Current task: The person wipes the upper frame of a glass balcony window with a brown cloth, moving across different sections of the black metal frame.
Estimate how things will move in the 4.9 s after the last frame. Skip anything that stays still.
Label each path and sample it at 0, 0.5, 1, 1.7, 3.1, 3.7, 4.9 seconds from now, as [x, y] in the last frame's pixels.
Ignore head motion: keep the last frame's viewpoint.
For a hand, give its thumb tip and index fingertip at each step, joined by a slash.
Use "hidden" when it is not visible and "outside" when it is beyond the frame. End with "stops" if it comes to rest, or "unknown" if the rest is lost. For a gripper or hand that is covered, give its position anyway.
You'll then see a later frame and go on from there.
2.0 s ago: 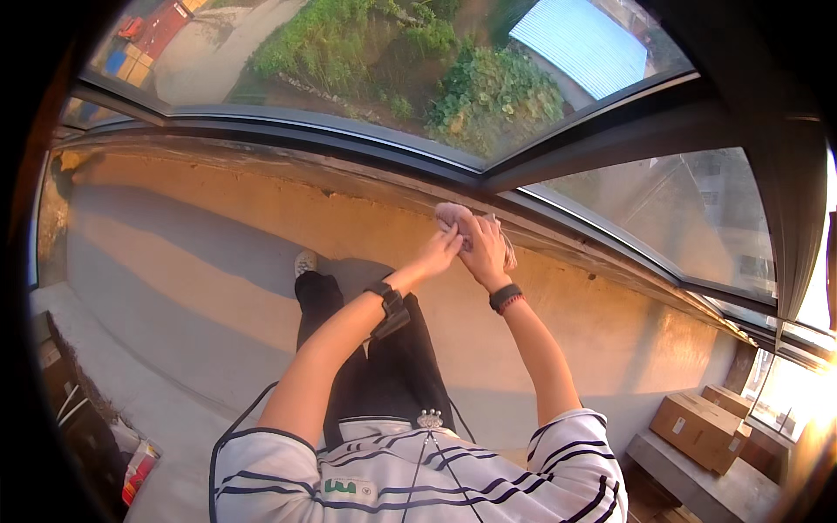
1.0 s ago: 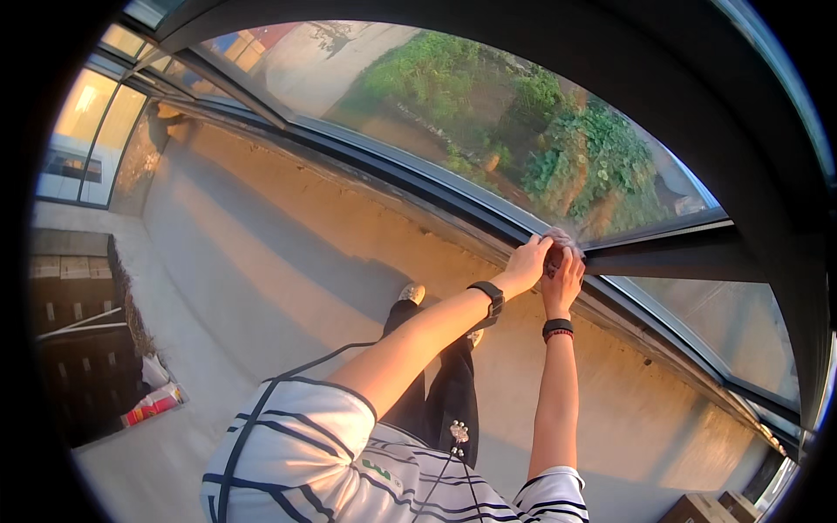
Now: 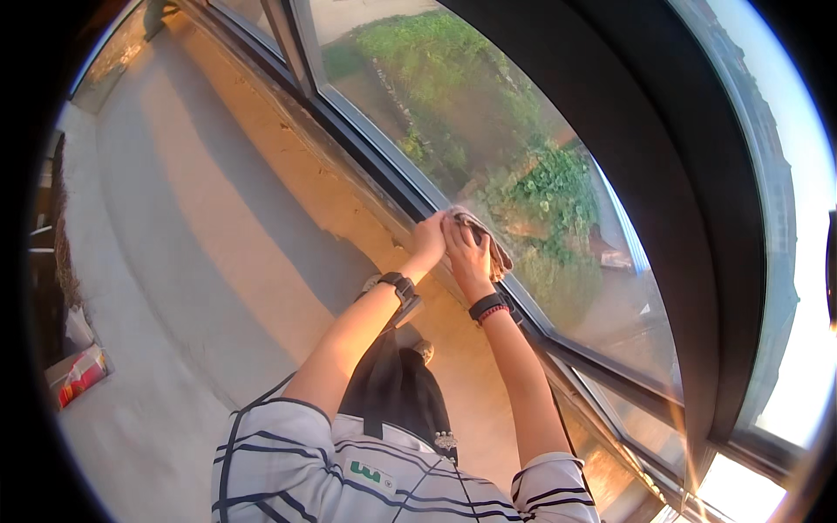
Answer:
pinkish-brown cloth: [479, 238] [568, 406] [687, 426] [629, 387] [585, 426] [701, 425] [489, 5]
left hand: [445, 216]/[447, 216] [550, 405]/[560, 381] [672, 439]/[690, 431] [621, 390]/[623, 385] [578, 434]/[596, 403] [693, 402]/[707, 397] outside
right hand: [454, 247]/[448, 218] [556, 415]/[578, 406] [662, 416]/[682, 432] [604, 382]/[629, 394] [568, 438]/[601, 431] [689, 416]/[716, 424] [407, 1]/outside

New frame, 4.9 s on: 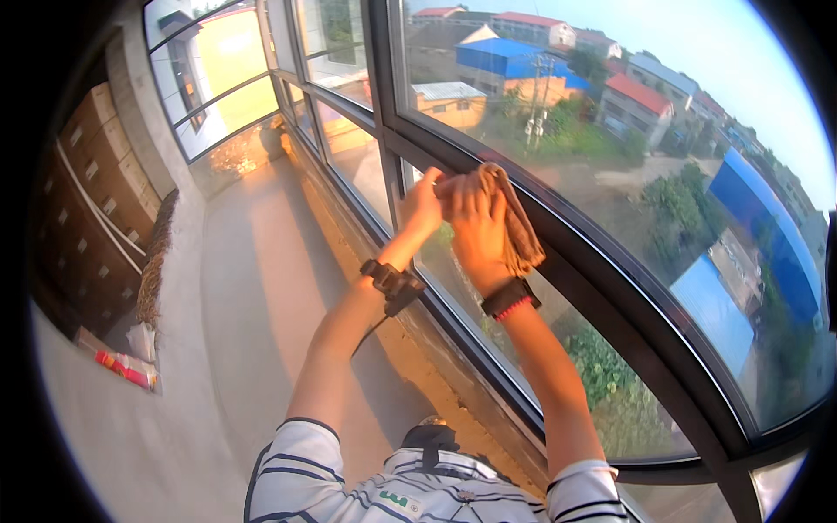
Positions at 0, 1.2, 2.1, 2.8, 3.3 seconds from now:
pinkish-brown cloth: [497, 212] [681, 419] [726, 469] hidden hidden
left hand: [441, 196]/[437, 183] [641, 402]/[653, 378] [707, 454]/[705, 449] unknown
right hand: [460, 215]/[463, 183] [641, 425]/[677, 410] [719, 488]/[740, 481] unknown

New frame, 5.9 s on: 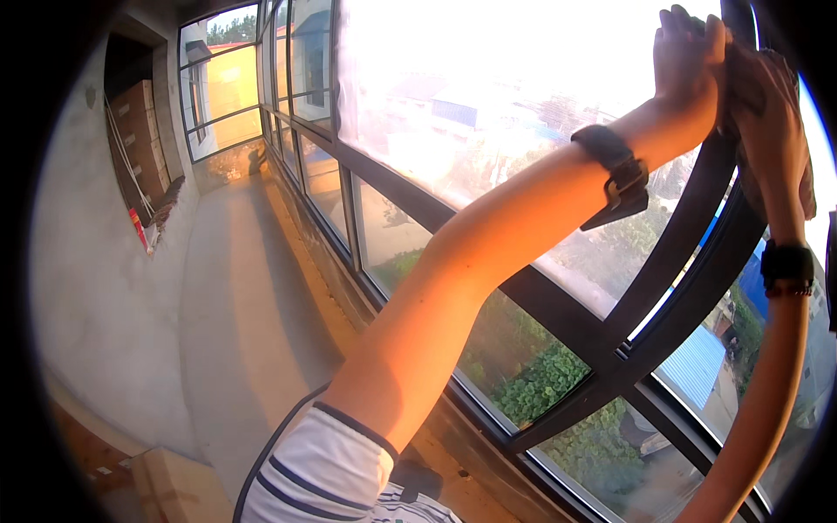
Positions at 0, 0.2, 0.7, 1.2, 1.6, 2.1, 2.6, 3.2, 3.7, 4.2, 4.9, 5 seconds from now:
pinkish-brown cloth: [765, 131] [720, 207] [638, 337] [455, 267] [305, 200] [332, 137] [353, 117] [349, 9] [349, 63] [347, 175] [351, 198] [361, 203]
sliding mesh window screen: [504, 98] [504, 98] [504, 98] [504, 98] [504, 98] [504, 98] [504, 98] [504, 98] [504, 98] [453, 121] [395, 130] [378, 131]
left hand: [721, 51]/[708, 28] [678, 170]/[684, 145] [609, 313]/[618, 294] [442, 250]/[442, 237] [289, 209]/[282, 195] [320, 159]/[308, 140] [348, 123]/[341, 109] outside [348, 58]/[351, 48] [358, 114]/[352, 102] [357, 108]/[346, 97] [347, 107]/[339, 97]
right hand: [752, 95]/[749, 54] [696, 204]/[700, 152] [629, 341]/[630, 306] [460, 280]/[447, 241] [302, 213]/[287, 194] [322, 150]/[314, 134] [343, 125]/[339, 111] [325, 22]/[326, 19] [336, 63]/[334, 59] [347, 185]/[342, 168] [354, 207]/[357, 184] [363, 209]/[367, 188]

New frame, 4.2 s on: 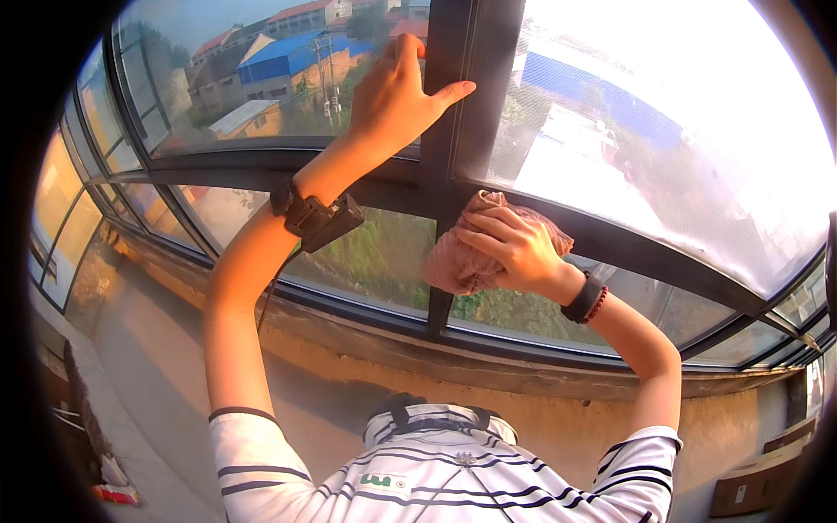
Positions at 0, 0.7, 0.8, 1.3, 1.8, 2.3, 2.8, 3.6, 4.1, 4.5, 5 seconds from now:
pinkish-brown cloth: [487, 246] [585, 300] [612, 301] [628, 284] [634, 300] [478, 262] [502, 272] [497, 195] [530, 223] [638, 242] [688, 262]
sliding mesh window screen: [660, 131] [629, 153] [584, 147] [483, 113] [494, 127] [410, 102] [407, 112] stops
left hand: [469, 88]/[421, 54] [421, 69]/[376, 40] [356, 70]/[315, 49] [133, 133]/[118, 136] [271, 167]/[270, 159] [393, 237]/[403, 236] [484, 301]/[500, 238] [489, 208]/[497, 180] [530, 233]/[537, 211] [646, 256]/[651, 243] [696, 269]/[701, 262]
right hand: [491, 266]/[467, 235] [608, 313]/[601, 277] [633, 311]/[629, 277] [640, 291]/[673, 245] [643, 294]/[661, 257] [506, 270]/[531, 194] [521, 295]/[522, 206] [490, 189]/[465, 179] [526, 220]/[508, 213] [629, 246]/[624, 237] [677, 259]/[675, 252]

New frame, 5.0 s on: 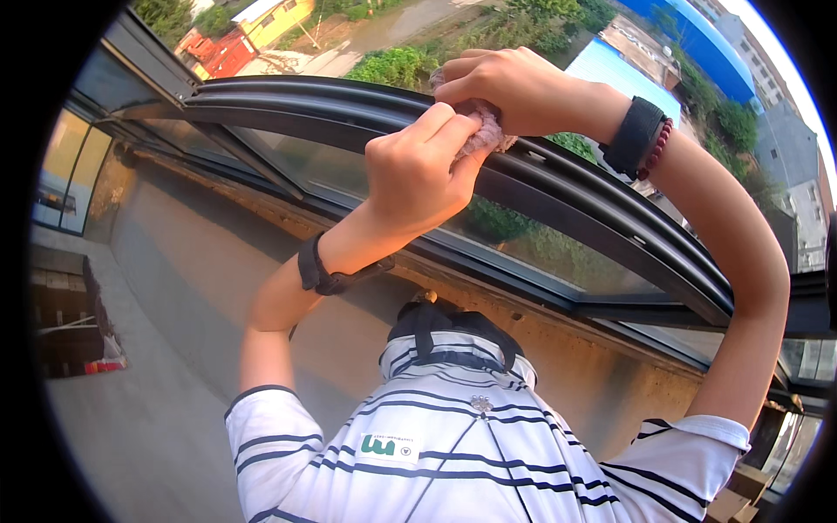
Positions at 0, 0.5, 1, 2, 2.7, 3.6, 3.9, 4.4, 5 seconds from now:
pinkish-brown cloth: [477, 124] [657, 227] [727, 289] [696, 248] [606, 248] [643, 377] [632, 380] stops
left hand: [483, 139]/[478, 122] [639, 243]/[653, 229] [712, 281]/[713, 273] [711, 286]/[713, 249] [492, 320]/[538, 333] [669, 315]/[662, 309] [671, 313]/[665, 305] [672, 311]/[666, 304] [594, 397]/[622, 350]
right hand: [481, 122]/[451, 105] [645, 211]/[639, 188] [732, 270]/[726, 246] [708, 263]/[718, 237] [551, 317]/[571, 307] [645, 389]/[657, 373] [637, 388]/[647, 372] [633, 388]/[642, 373] [638, 385]/[649, 367]

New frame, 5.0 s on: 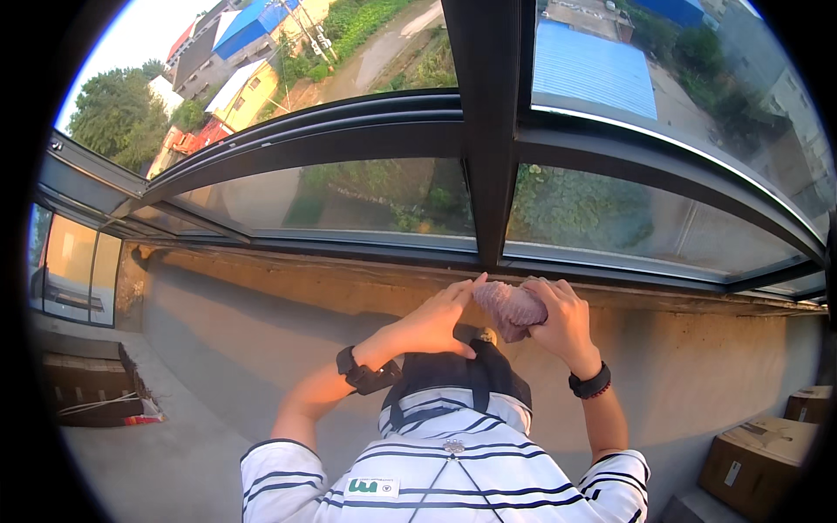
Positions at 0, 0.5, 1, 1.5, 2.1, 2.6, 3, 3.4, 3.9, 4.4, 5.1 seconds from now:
pinkish-brown cloth: [510, 307] outside outside outside [510, 133] [504, 195] [495, 204] [500, 215] [501, 267] [514, 283] [534, 261]

